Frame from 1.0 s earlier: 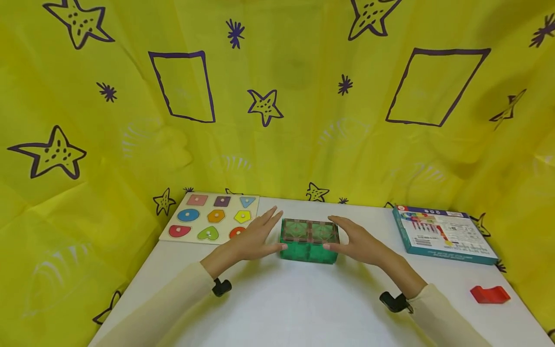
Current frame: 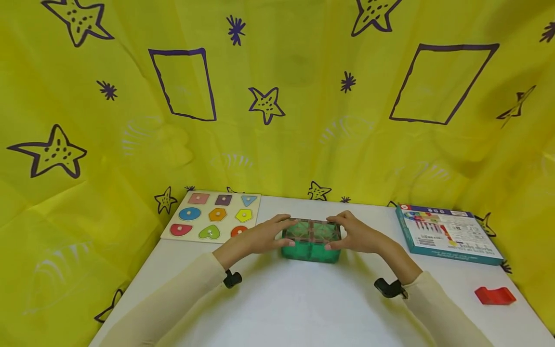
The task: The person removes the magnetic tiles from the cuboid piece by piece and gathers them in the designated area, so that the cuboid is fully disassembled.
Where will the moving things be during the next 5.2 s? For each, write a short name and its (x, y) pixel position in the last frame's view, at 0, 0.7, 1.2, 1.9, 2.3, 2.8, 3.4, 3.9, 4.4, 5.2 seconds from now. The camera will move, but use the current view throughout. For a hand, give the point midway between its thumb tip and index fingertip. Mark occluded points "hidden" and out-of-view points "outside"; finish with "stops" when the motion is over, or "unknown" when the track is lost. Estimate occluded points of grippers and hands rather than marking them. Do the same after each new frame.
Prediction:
pink square magnetic tile: (326, 231) (326, 232) (327, 233) (327, 234) (327, 234) (327, 233) (326, 233) (325, 232) (327, 231) (366, 210)
right hand: (331, 233) (332, 234) (332, 236) (332, 237) (333, 238) (332, 238) (332, 237) (331, 236) (334, 235) (373, 213)

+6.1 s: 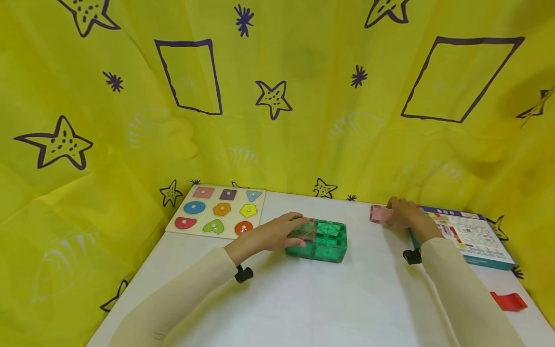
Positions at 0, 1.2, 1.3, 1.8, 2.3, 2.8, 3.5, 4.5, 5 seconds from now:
green square magnetic tile: hidden hidden hidden (344, 241) (346, 241) (352, 244) (361, 243) (384, 237) (384, 232)
right hand: (392, 217) (363, 216) (358, 218) (345, 229) (350, 233) (358, 243) (373, 243) (396, 240) (398, 239)

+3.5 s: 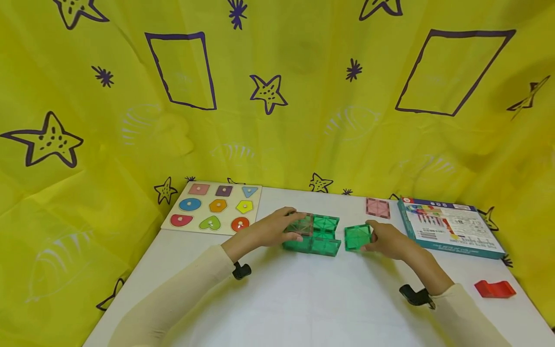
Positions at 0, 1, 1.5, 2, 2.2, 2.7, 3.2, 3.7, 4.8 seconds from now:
green square magnetic tile: (357, 237) (379, 230) (379, 226) stops
right hand: (369, 237) (391, 233) (393, 232) (381, 227) (366, 224) (338, 231) (328, 244) stops

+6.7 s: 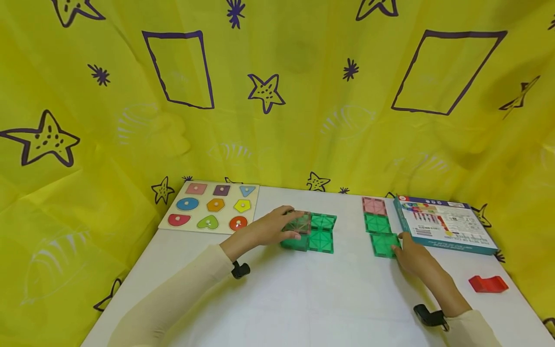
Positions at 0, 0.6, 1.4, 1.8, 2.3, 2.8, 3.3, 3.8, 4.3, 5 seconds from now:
green square magnetic tile: (323, 222) (323, 222) (323, 222) (323, 221) (323, 221) (323, 221) (324, 222) (333, 217) (350, 222) (403, 259)
right hand: (402, 244) (403, 242) (351, 216) (330, 219) (328, 219) (328, 219) (327, 218) (339, 212) (356, 215) (415, 250)

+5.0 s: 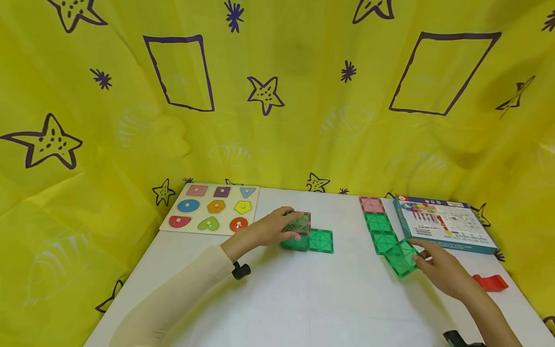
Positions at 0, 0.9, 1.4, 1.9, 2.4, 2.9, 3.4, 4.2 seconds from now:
green square magnetic tile: (402, 258) (399, 271) (396, 268) stops
green square magnetic tile: (321, 241) (321, 241) (321, 241) (321, 241) (321, 240) (323, 243) (341, 257) (411, 299)
right hand: (415, 250) (413, 271) (406, 262) (355, 242) (326, 242) (326, 245) (345, 260) (413, 300)

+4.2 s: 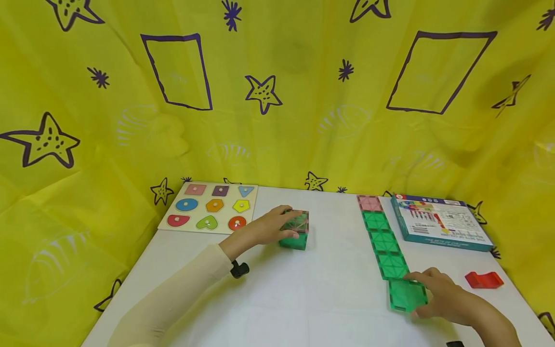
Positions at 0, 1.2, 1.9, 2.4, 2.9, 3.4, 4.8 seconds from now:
pink square magnetic tile: (295, 221) (295, 221) (295, 221) (295, 221) (296, 221) (319, 215) (348, 203)
right hand: (410, 298) (393, 296) (317, 221) (303, 218) (305, 223) (327, 216) (358, 204)

